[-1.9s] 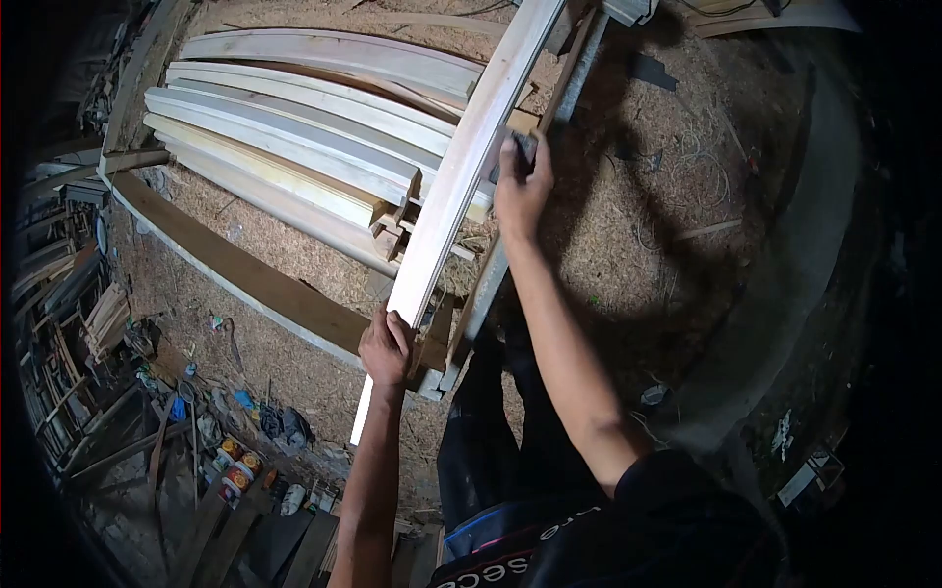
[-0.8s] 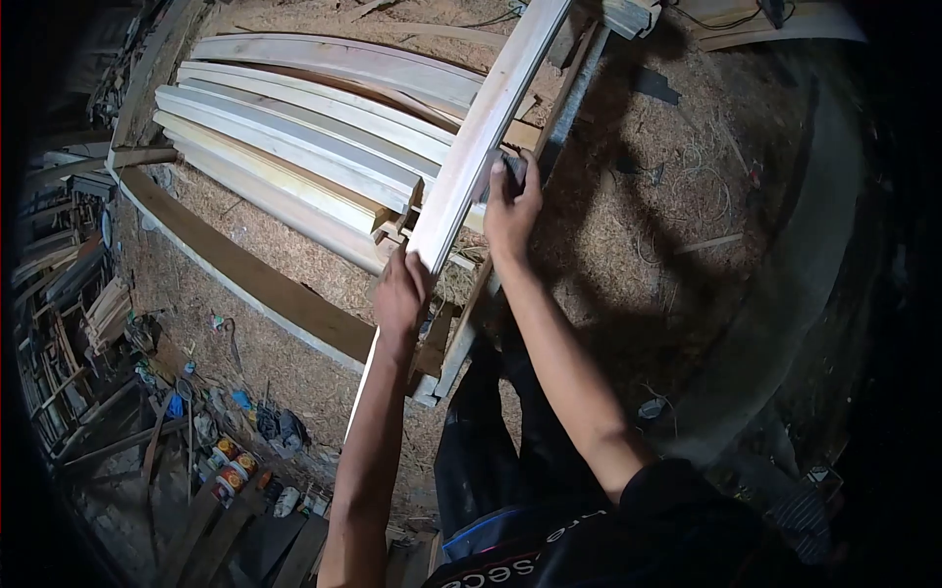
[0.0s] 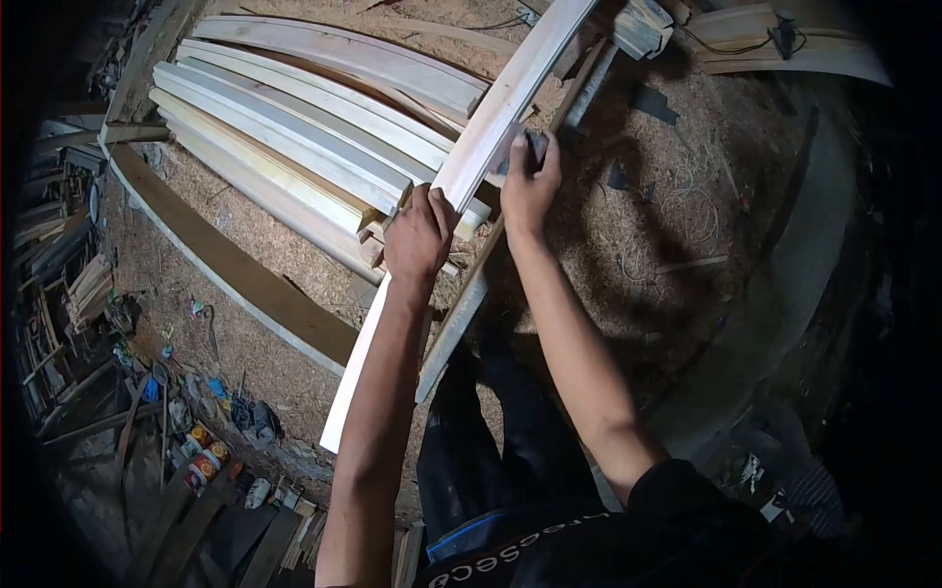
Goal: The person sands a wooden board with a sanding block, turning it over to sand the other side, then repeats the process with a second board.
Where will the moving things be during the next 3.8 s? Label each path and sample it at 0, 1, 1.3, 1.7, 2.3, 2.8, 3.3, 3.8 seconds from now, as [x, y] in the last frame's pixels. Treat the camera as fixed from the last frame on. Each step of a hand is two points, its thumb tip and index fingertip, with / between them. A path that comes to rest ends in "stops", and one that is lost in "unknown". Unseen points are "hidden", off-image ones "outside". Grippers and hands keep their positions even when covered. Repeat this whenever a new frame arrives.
long pale wooden board: [473, 153] [479, 145] [483, 142] [485, 134] [489, 126] [483, 135] [463, 166] [450, 188]
dark gray sanding block: [525, 150] [524, 152] [525, 150] [535, 129] [541, 119] [521, 150] [502, 186] [460, 254]
left hand: [437, 190]/[430, 202] [445, 174]/[437, 187] [448, 172]/[440, 186] [447, 169]/[439, 183] [447, 168]/[438, 184] [447, 171]/[439, 185] [436, 201]/[426, 204] [421, 238]/[410, 234]
right hand: [519, 135]/[545, 128] [516, 137]/[540, 131] [520, 135]/[545, 128] [532, 111]/[555, 108] [535, 105]/[554, 101] [517, 134]/[541, 129] [495, 173]/[521, 162] [453, 249]/[481, 229]

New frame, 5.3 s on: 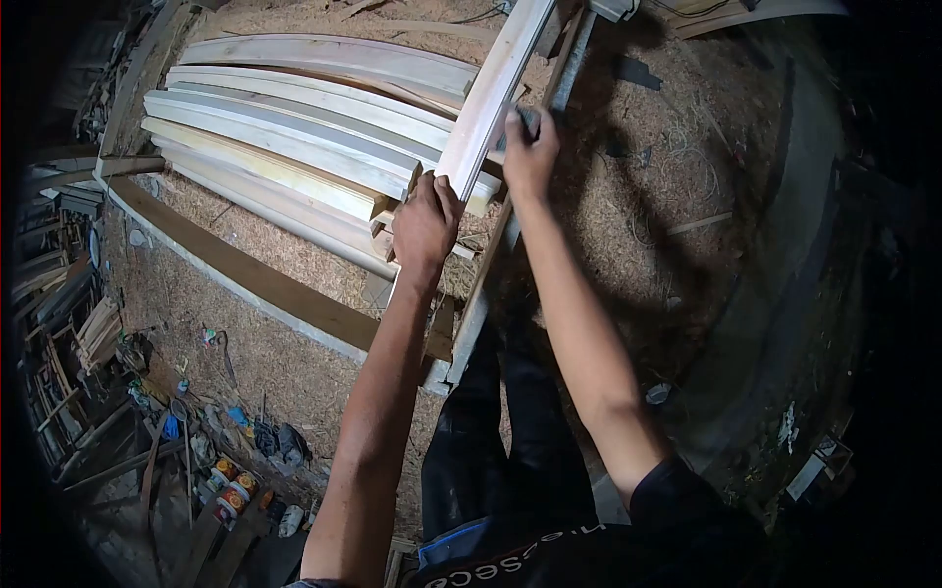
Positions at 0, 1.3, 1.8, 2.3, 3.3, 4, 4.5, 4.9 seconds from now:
long pale wooden board: [469, 144] [453, 171] [452, 180] [451, 185] [455, 180] stops
dark gray sanding block: [520, 126] [476, 226] [485, 206] [466, 252] [476, 235] [507, 181] [468, 250] [468, 249]
left hand: [442, 177]/[436, 184] [424, 231]/[417, 218] stops
right hand: [508, 110]/[530, 105] [466, 219]/[491, 202] [477, 197]/[501, 181] [458, 242]/[480, 221] [467, 227]/[490, 208] [505, 166]/[524, 162] [465, 239]/[480, 221] [463, 239]/[478, 219]

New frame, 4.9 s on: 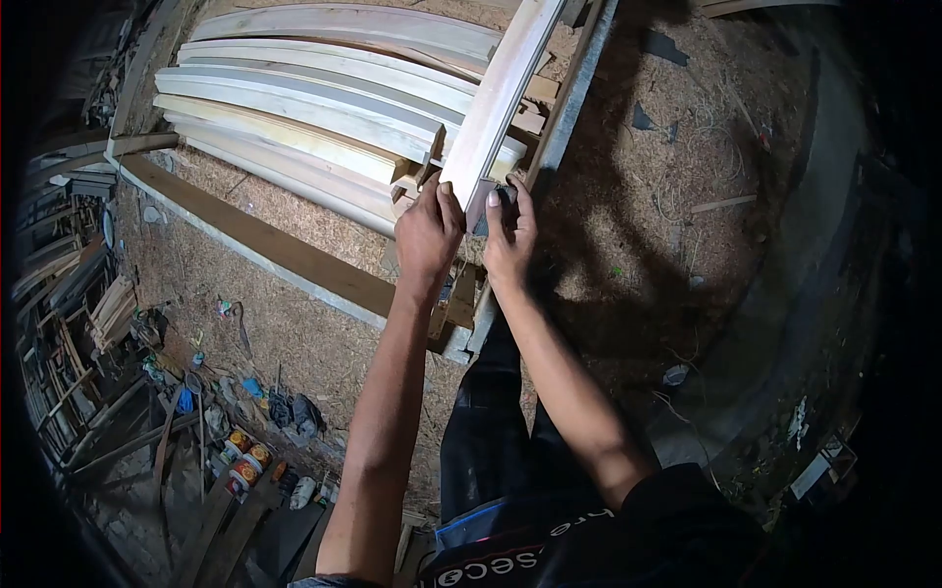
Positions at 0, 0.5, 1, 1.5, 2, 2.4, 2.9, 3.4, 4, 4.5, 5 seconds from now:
long pale wooden board: [484, 126] [478, 131] [478, 130] [478, 133] stops
dark gray sanding block: [496, 206] [502, 183] [492, 198] [490, 200] [483, 217] [502, 175] [497, 186] [500, 183] [499, 183] [508, 168] [471, 249]
left hand: [446, 184]/[445, 176] [446, 184]/[443, 176] [446, 184]/[441, 174] [441, 189]/[437, 179] [433, 210]/[431, 200] [432, 209]/[434, 199] [432, 210]/[433, 200] [433, 210]/[434, 199] [432, 208]/[429, 201] [424, 233]/[424, 220] [423, 236]/[424, 224]
right hand: [492, 194]/[507, 176] [496, 172]/[512, 161] [489, 187]/[505, 170] [486, 188]/[507, 170] [476, 209]/[500, 188] [494, 170]/[520, 152] [491, 174]/[511, 161] [493, 172]/[515, 158] [492, 173]/[514, 157] [498, 153]/[523, 141] [464, 242]/[486, 220]

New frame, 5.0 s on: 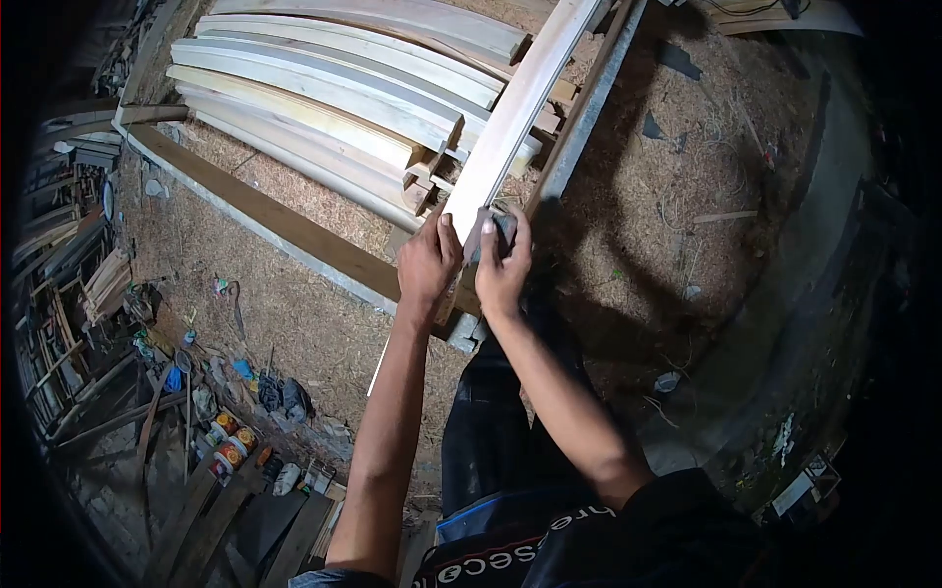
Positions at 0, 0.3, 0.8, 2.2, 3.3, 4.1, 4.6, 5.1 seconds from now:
long pale wooden board: [506, 126] [499, 138] [502, 133] [504, 133] [500, 137] [499, 140] stops
dark gray sanding block: [493, 232] [510, 200] [490, 247] [488, 254] [494, 238] [520, 193] [508, 213] [493, 237]
left hand: [447, 215]/[447, 205] [446, 217]/[446, 206] [448, 217]/[447, 206] [447, 214]/[446, 206] [448, 215]/[446, 206] [447, 215]/[444, 207] [446, 221]/[445, 209] [439, 232]/[434, 222]
right hand: [488, 224]/[509, 207] [507, 191]/[527, 176] [489, 238]/[507, 217] [480, 247]/[503, 227] [487, 234]/[512, 216] [513, 180]/[537, 167] [501, 202]/[528, 183] [487, 225]/[511, 209]

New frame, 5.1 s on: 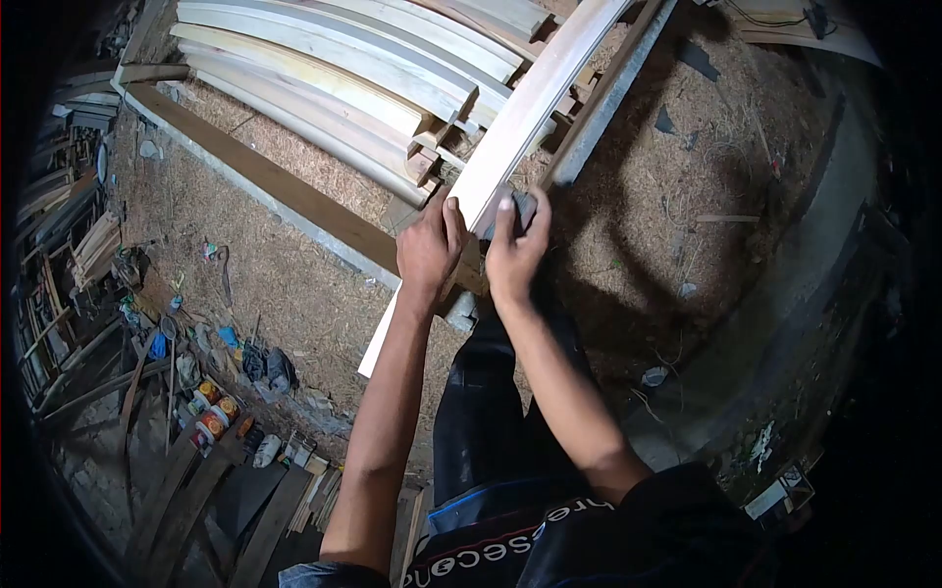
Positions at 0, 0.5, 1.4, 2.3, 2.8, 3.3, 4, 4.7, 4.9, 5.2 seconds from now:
long pale wooden board: [520, 116] [523, 114] [541, 93] [524, 113] [528, 110] [515, 130] [497, 155] [492, 163] [489, 173] [490, 172]
dark gray sanding block: [511, 212] [499, 232] [570, 145] [508, 220] [512, 211] [522, 193] [487, 254] [487, 251] [509, 220] [463, 288]
left hand: [452, 202]/[447, 191] [454, 200]/[451, 188] [455, 201]/[451, 189] [455, 199]/[452, 190] [452, 203]/[450, 195] [449, 217]/[449, 205] [441, 219]/[441, 207] [439, 222]/[442, 203] [433, 247]/[433, 222] [428, 250]/[428, 221]
right hand: [507, 198]/[531, 185] [493, 225]/[514, 206] [574, 129]/[588, 117] [507, 218]/[530, 192] [502, 212]/[534, 186] [511, 194]/[549, 169] [477, 255]/[513, 227] [476, 253]/[511, 227] [497, 222]/[532, 197] [454, 290]/[482, 263]

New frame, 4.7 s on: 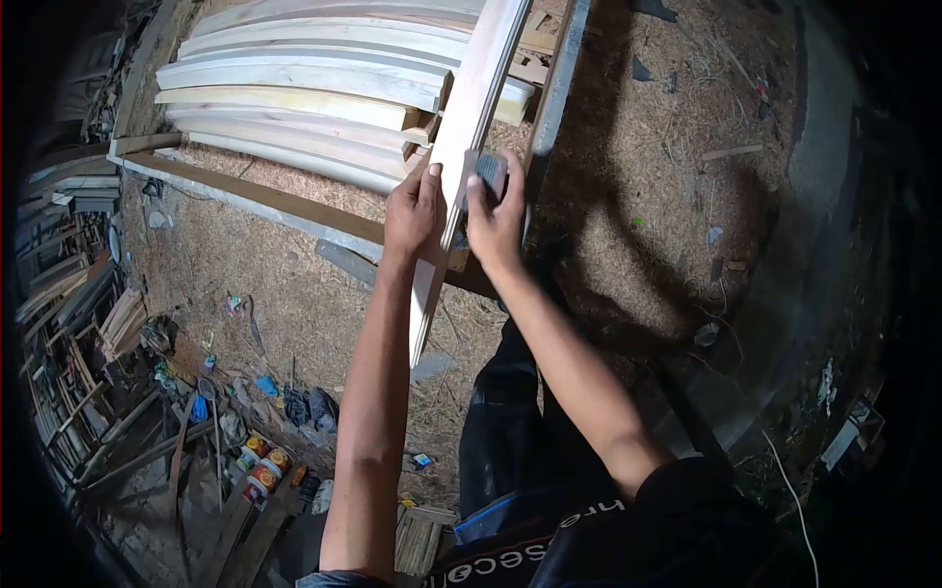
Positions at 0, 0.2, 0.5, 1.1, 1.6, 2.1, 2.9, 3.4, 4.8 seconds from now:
long pale wooden board: [469, 100] [468, 108] [468, 106] [469, 106] [476, 87] [475, 86] [482, 64] [489, 48] [492, 40]
dark gray sanding block: [484, 176] [498, 140] [470, 223] [480, 194] [494, 149] [512, 92] [504, 116] [514, 83] [513, 89]
left hand: [431, 165]/[433, 154] [430, 190]/[428, 173] [426, 193]/[422, 170] [427, 192]/[423, 174] [425, 192]/[425, 173] [425, 193]/[426, 175] [446, 125]/[444, 127] [451, 103]/[450, 109] [451, 101]/[454, 114]
right hand: [473, 178]/[503, 149] [485, 142]/[514, 114] [460, 225]/[484, 194] [468, 193]/[497, 167] [483, 147]/[510, 122] [501, 91]/[529, 69] [492, 113]/[518, 90] [503, 83]/[533, 61] [503, 87]/[529, 66]

